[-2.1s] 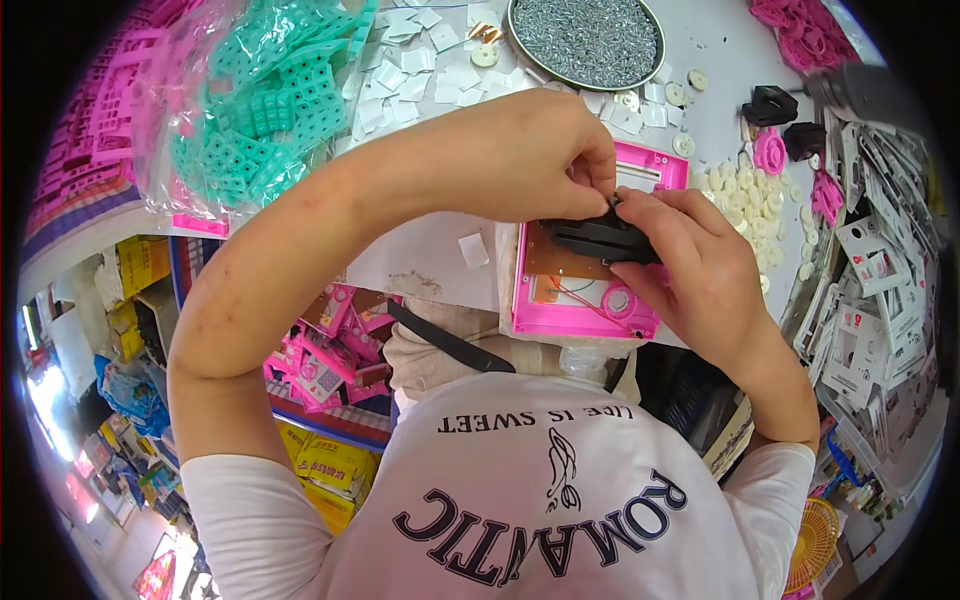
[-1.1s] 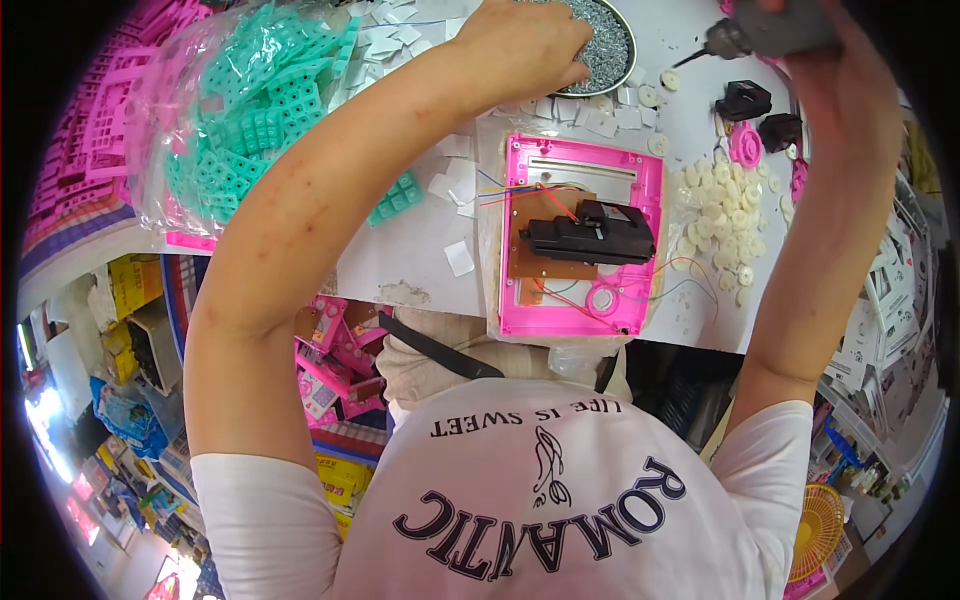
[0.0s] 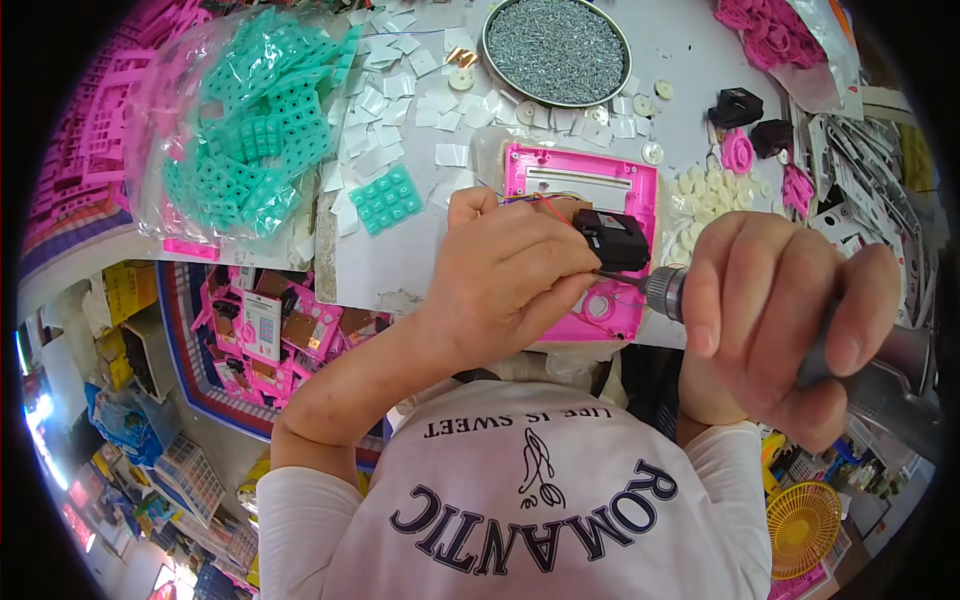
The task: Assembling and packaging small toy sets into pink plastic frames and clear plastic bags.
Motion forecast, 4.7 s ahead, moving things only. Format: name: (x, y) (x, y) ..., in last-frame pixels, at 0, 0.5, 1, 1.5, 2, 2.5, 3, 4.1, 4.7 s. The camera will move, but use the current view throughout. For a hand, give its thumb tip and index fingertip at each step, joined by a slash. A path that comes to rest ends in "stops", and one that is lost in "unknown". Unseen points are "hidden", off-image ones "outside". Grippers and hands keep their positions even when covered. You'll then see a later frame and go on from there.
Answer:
black plastic roller mechanism: (607, 240) (600, 246) (589, 247) (598, 246) (588, 175) (579, 174) (581, 176) (581, 176) (608, 176)
grey electric screwdriver: (818, 337) (823, 290) (794, 314) (795, 231) (853, 112) hidden (864, 151) (852, 244) (796, 142)
left hand: (576, 273)/(589, 266) (557, 278)/(564, 229) (565, 280)/(574, 230) (562, 276)/(566, 227) (562, 264)/(551, 181) (555, 260)/(566, 181) (562, 71)/(552, 61) (609, 213)/(616, 192) (593, 204)/(595, 169)
right hand: (796, 468)/(837, 373) (801, 342)/(809, 256) (692, 331)/(714, 246) (634, 322)/(626, 150) (620, 156)/(632, 150) (620, 210)/(617, 169) (843, 123)/(825, 25) (852, 238)/(847, 112) (657, 102)/(689, 87)

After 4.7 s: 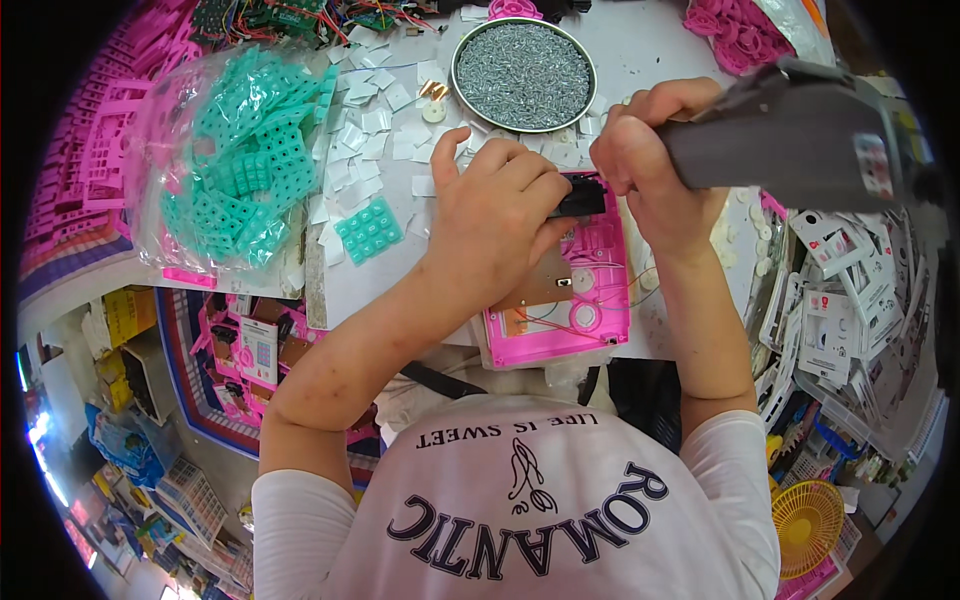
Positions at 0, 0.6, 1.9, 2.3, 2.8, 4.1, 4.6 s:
black plastic roller mechanism: (579, 195) (237, 358) hidden hidden hidden hidden hidden
pink toy panel with circuit board: (561, 277) (289, 405) hidden hidden hidden hidden hidden
grey electric screwdriver: (758, 142) (785, 0) stops
round pink dial: (708, 158) (708, 158) (588, 294) (568, 277) stops
pink plastic toy frame: hidden hidden hidden hidden hidden (449, 272) (439, 204)
left hand: (562, 224)/(561, 191) (242, 378)/(232, 345) (550, 361)/(544, 328) (534, 368)/(561, 302) (272, 187)/(271, 180) (391, 342)/(387, 275) (427, 326)/(398, 251)
right hand: (607, 122)/(637, 104) (762, 113)/(760, 99) (601, 278)/(608, 266) (591, 265)/(597, 253) (600, 267)/(606, 254) (823, 190)/(829, 179) (856, 205)/(851, 209)

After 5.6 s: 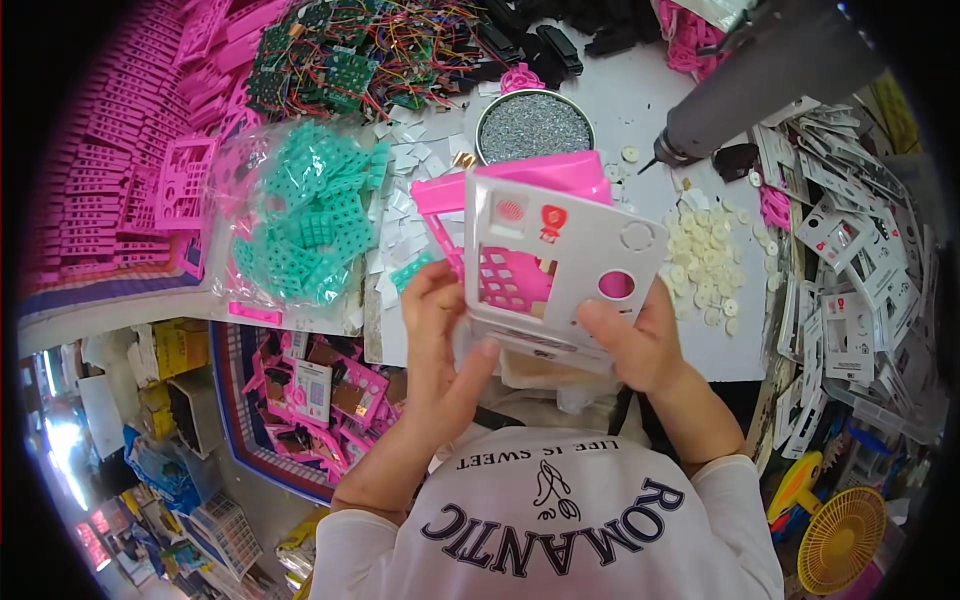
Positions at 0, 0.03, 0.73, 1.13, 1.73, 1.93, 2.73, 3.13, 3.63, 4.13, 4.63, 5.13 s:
pink plastic toy frame: (513, 225) (512, 226) (539, 247) (537, 253) (522, 252) (532, 259) (513, 266) (496, 292) (502, 281) (481, 256) (482, 244) (489, 289)
white printed faceplate: (558, 270) (551, 274) (520, 276) (507, 289) (503, 287) (512, 292) (492, 308) (486, 335) (480, 303) (464, 275) (469, 265) (461, 318)
left hand: (504, 349)/(490, 302) (498, 341)/(471, 289) (530, 334)/(438, 230) (522, 342)/(433, 249) (522, 344)/(434, 248) (525, 348)/(446, 249) (470, 331)/(414, 269) (433, 332)/(401, 306) (509, 372)/(428, 256) (435, 280)/(397, 224) (429, 280)/(387, 218) (479, 297)/(435, 199)
right hand: (590, 309)/(571, 242) (580, 311)/(562, 249) (607, 254)/(564, 216) (602, 266)/(560, 232) (594, 250)/(547, 228) (588, 269)/(554, 241) (542, 305)/(525, 250) (535, 342)/(513, 275) (534, 268)/(500, 237) (520, 325)/(508, 240) (551, 347)/(532, 284) (542, 380)/(537, 344)

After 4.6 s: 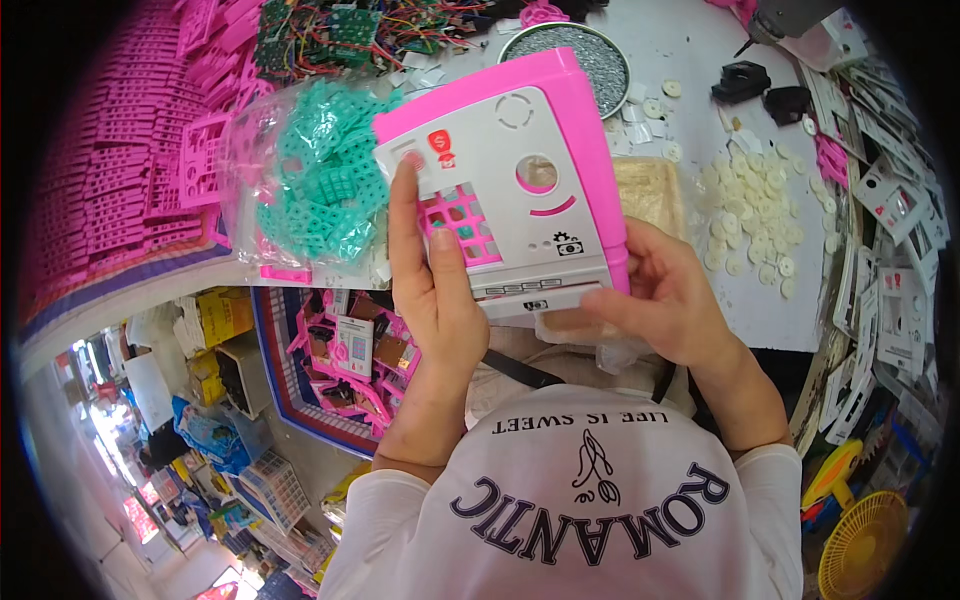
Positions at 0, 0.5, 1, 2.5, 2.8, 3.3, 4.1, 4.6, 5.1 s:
pink plastic toy frame: (507, 183) (515, 234) (524, 231) (597, 185) (596, 156) (609, 249) (608, 238) stops
white printed faceplate: (495, 207) (485, 267) (506, 263) (591, 202) (585, 186) (599, 193) stops
left hand: (449, 225)/(400, 163) (503, 242)/(448, 136) (523, 217)/(494, 167) (483, 230)/(496, 256) (503, 209)/(497, 205) (527, 249)/(552, 232) (597, 313)/(618, 293) (644, 324)/(644, 319) (603, 290)/(614, 247)
right hand: (586, 299)/(566, 227) (577, 336)/(573, 295) (587, 337)/(575, 288) (666, 263)/(644, 237) (668, 233)/(660, 190) (678, 276)/(653, 210) (737, 208)/(745, 196) (663, 310)/(661, 279) (647, 262)/(656, 256)

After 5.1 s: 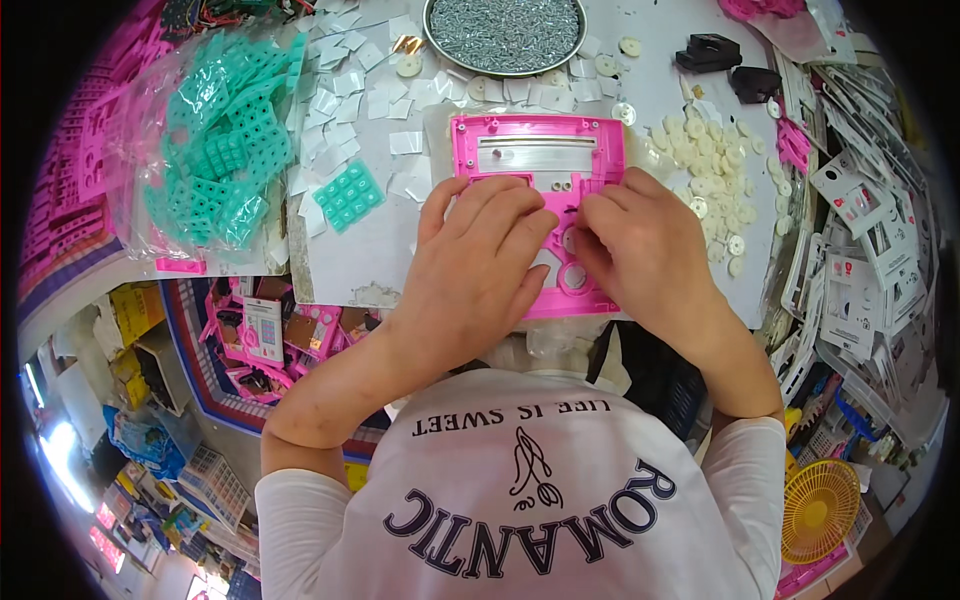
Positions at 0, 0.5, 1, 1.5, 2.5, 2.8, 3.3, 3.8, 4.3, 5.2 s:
grey electric screwdriver: (824, 56) (824, 56) (824, 56) (793, 42) (776, 287) (751, 282) (838, 186) hidden hidden hidden
small white plastic disc: (589, 270) (580, 252) (571, 236) stops
teal rubber keypad: (348, 196) (348, 196) (348, 196) (348, 196) (348, 196) (348, 196) (333, 189) (480, 319) (511, 215) (498, 200)
left hand: (535, 267)/(550, 220) (542, 257)/(554, 212) (505, 31)/(494, 29) (563, 178)/(569, 172) (565, 269)/(566, 245) (565, 264)/(562, 243) (335, 208)/(325, 185) (481, 329)/(476, 261) (409, 221)/(371, 151) (376, 167)/(363, 132)

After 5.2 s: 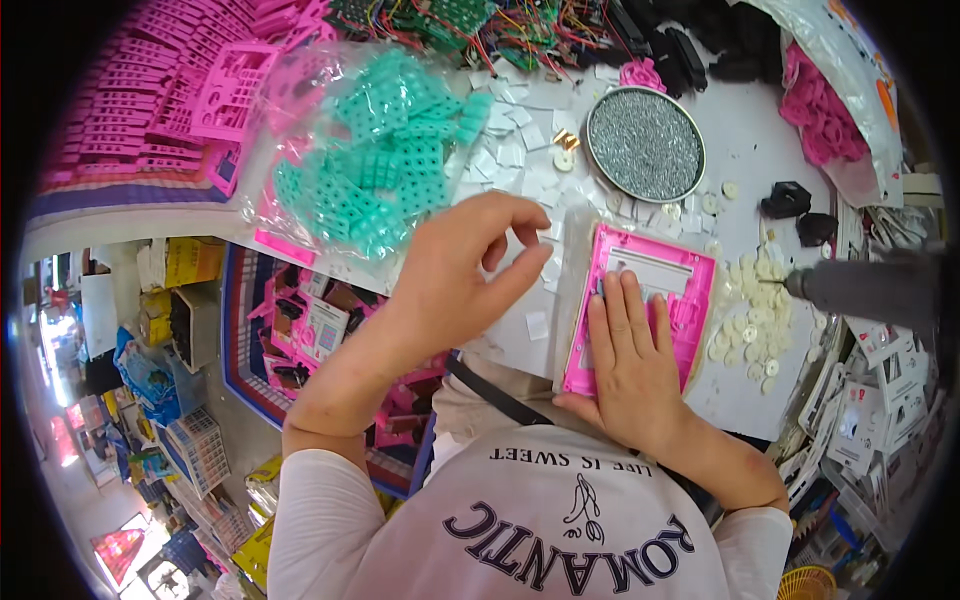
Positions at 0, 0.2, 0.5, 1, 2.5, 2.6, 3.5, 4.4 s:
green circuit board with wires: hidden hidden hidden hidden (599, 58) (600, 85) (622, 11) (685, 36)
brown-backed circuit board with wires: hidden hidden hidden hidden (461, 20) (451, 28) (505, 55) (505, 55)
left hand: (537, 247)/(537, 215) (477, 79)/(464, 66) (448, 45)/(424, 24) outside (551, 69)/(570, 47) (548, 98)/(566, 76) (519, 180)/(528, 164) (516, 128)/(492, 66)
right hand: (564, 400)/(600, 302) (579, 403)/(610, 296) (578, 406)/(604, 313) (579, 399)/(602, 315) (661, 349)/(630, 269) (662, 298)/(618, 239) (661, 5)/(661, 17) (751, 58)/(723, 57)

